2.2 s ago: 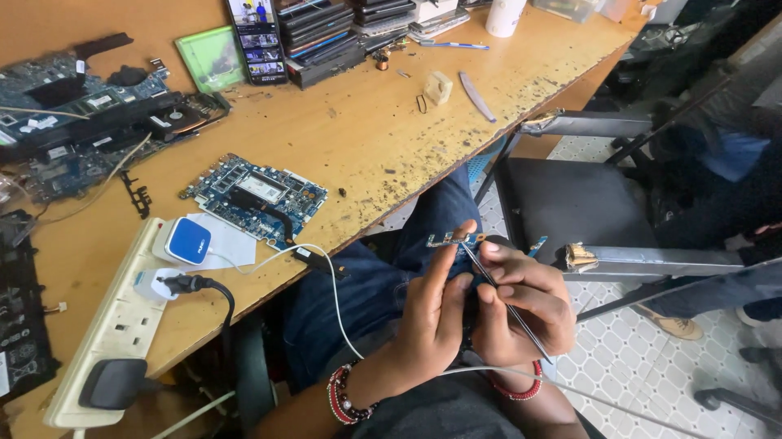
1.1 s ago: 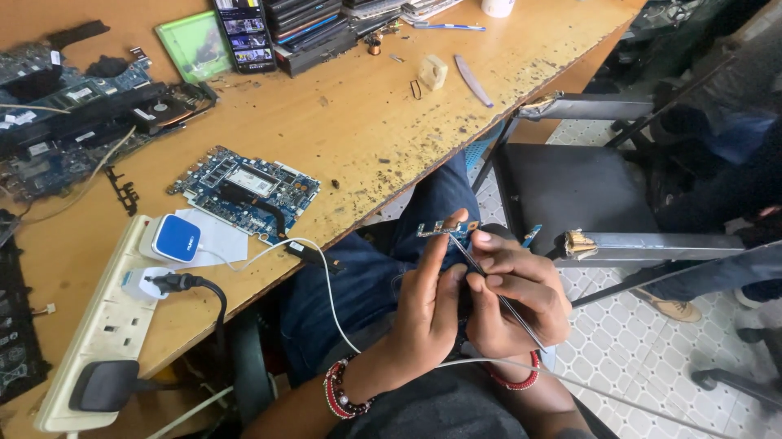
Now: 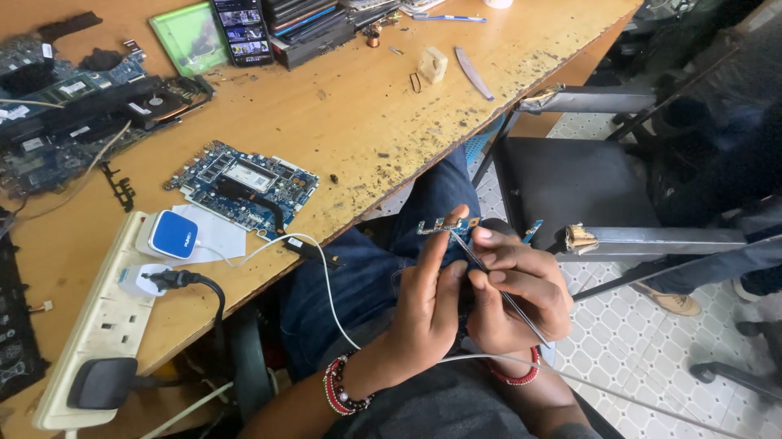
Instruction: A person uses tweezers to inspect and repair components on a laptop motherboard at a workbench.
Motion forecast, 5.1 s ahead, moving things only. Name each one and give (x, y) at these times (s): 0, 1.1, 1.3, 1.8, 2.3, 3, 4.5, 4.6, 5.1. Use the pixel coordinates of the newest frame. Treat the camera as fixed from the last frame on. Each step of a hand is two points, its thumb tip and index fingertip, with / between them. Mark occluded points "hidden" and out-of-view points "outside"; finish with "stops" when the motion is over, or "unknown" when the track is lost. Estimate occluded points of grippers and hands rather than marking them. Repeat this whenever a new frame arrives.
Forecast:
blue laptop motherboard with narrow arms: (464, 257) (463, 257) (465, 257) (464, 258) (479, 271) (471, 267) stops
black metal tweezers: (497, 288) (497, 287) (500, 288) (493, 292) (530, 307) (501, 300) (495, 293) stops
left hand: (454, 264)/(458, 213) (455, 263)/(461, 212) (456, 268)/(453, 225) (454, 268)/(456, 218) (475, 285)/(478, 246) (468, 274)/(470, 225) (465, 266)/(472, 215) stops
right hand: (480, 276)/(494, 280) (480, 274)/(493, 279) (481, 277)/(496, 279) (468, 272)/(485, 280) (512, 296)/(534, 303) (487, 286)/(501, 289) (479, 281)/(494, 283) (483, 276)/(498, 280) (486, 280)/(497, 281)

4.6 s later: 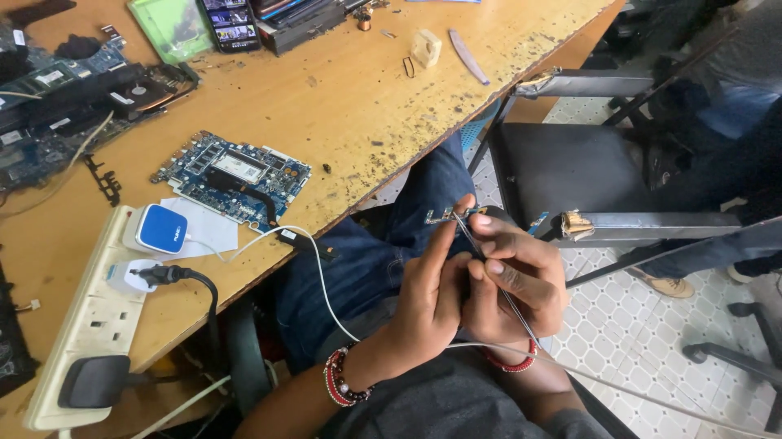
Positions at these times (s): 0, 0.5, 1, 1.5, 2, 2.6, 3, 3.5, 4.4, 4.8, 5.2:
left hand: (459, 255)/(467, 203) (460, 257)/(469, 209) (463, 259)/(465, 208) (460, 256)/(466, 206) (460, 257)/(471, 203) (467, 262)/(468, 206) (468, 262)/(460, 210) (468, 260)/(465, 206) (458, 254)/(461, 204) (453, 244)/(459, 197) (454, 244)/(455, 192)
right hand: (480, 265)/(496, 270) (483, 269)/(494, 270) (482, 272)/(493, 272) (479, 270)/(495, 268) (484, 270)/(498, 271) (476, 270)/(496, 270) (480, 261)/(501, 265) (475, 264)/(494, 265) (475, 263)/(488, 264) (461, 262)/(480, 263) (461, 258)/(479, 260)

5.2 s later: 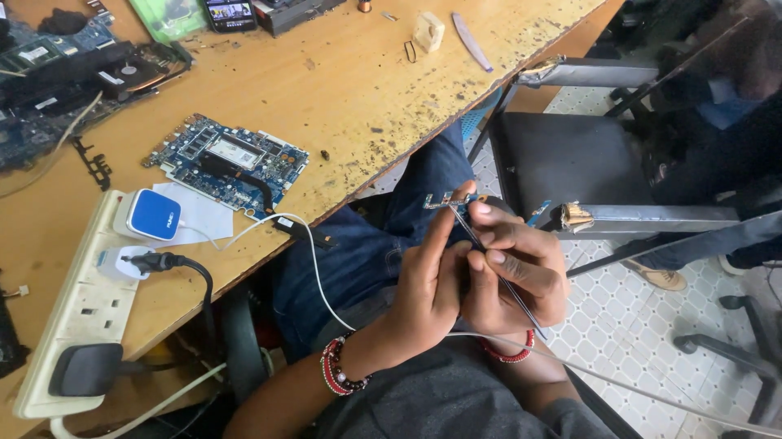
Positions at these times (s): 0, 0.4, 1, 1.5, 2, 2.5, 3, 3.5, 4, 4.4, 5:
right hand: (469, 252)/(487, 254) (471, 252)/(488, 255) (474, 251)/(495, 255) (473, 250)/(494, 254) (473, 252)/(492, 255) (476, 249)/(496, 254) (474, 249)/(493, 253) (477, 251)/(496, 254) (479, 255)/(499, 256) (485, 251)/(504, 253) (486, 253)/(505, 254)

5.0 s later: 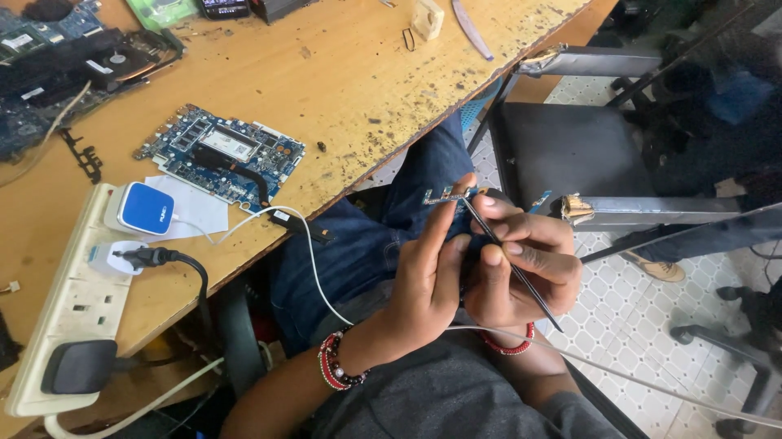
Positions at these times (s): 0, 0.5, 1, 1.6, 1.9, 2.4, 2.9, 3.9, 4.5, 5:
right hand: (487, 249)/(507, 250) (483, 248)/(504, 252) (489, 247)/(509, 251) (500, 248)/(519, 248) (490, 244)/(512, 247) (493, 244)/(515, 246) (486, 243)/(505, 245) (469, 251)/(487, 253) stops

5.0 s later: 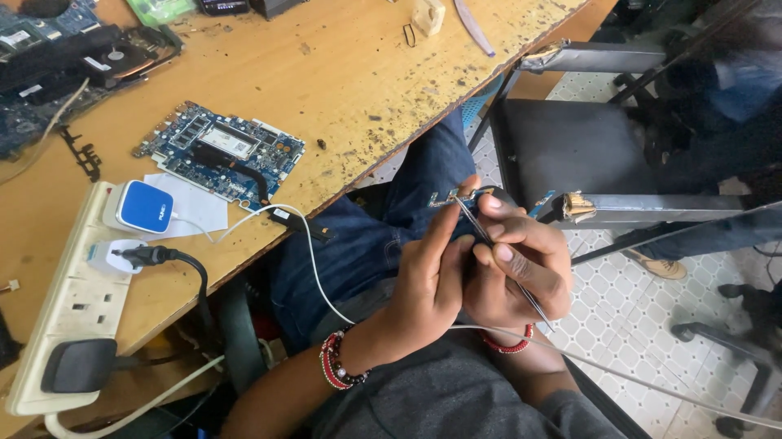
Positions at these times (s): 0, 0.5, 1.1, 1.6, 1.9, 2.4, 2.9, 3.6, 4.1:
blue laptop motherboard with narrow arms: (467, 230) (470, 230) (469, 231) (450, 248) (430, 242) (320, 253) (332, 287) (381, 281) (287, 298)
black metal tweezers: (502, 262) (507, 262) (508, 265) (537, 270) (538, 247) (521, 243) stops
left hand: (467, 235)/(470, 184) (465, 233)/(473, 186) (467, 236)/(472, 190) (431, 218)/(469, 197) (413, 185)/(443, 186) (230, 164)/(291, 218) (334, 193)/(345, 265) (406, 209)/(439, 230) (261, 256)/(342, 227)
right hand: (474, 251)/(493, 250) (477, 249)/(496, 248) (477, 253)/(499, 253) (528, 274)/(537, 252) (530, 236)/(536, 219) (510, 224)/(511, 212) (499, 220)/(501, 211) stops

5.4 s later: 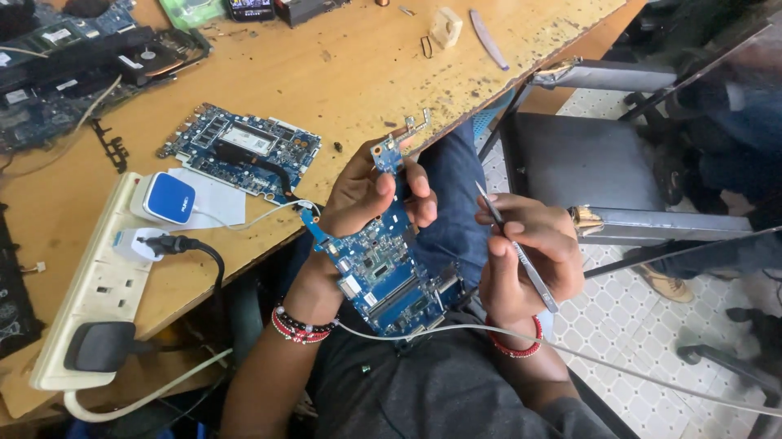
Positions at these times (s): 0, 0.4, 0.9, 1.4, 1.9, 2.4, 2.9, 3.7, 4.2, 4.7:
blue laptop motherboard with narrow arms: (382, 262) (412, 276) (417, 281) (418, 281) (415, 280) (413, 282) (414, 282) (414, 281) (413, 284) (418, 288)
black metal tweezers: (516, 246) (515, 249) (525, 261) (521, 263) (520, 262) (516, 264) (514, 260) (515, 262) (517, 262) (520, 272)
left hand: (393, 186)/(414, 137) (449, 233)/(465, 178) (459, 254)/(489, 193) (453, 257)/(476, 201) (453, 259)/(477, 199) (449, 259)/(470, 206) (450, 261)/(472, 206) (453, 263)/(476, 205) (446, 259)/(471, 205) (465, 269)/(494, 205)
right hand: (496, 240)/(509, 232) (507, 260)/(532, 239) (520, 278)/(522, 253) (519, 280)/(511, 251) (522, 280)/(512, 251) (510, 281)/(501, 252) (520, 276)/(506, 249) (525, 274)/(509, 246) (522, 278)/(508, 249) (527, 288)/(515, 261)

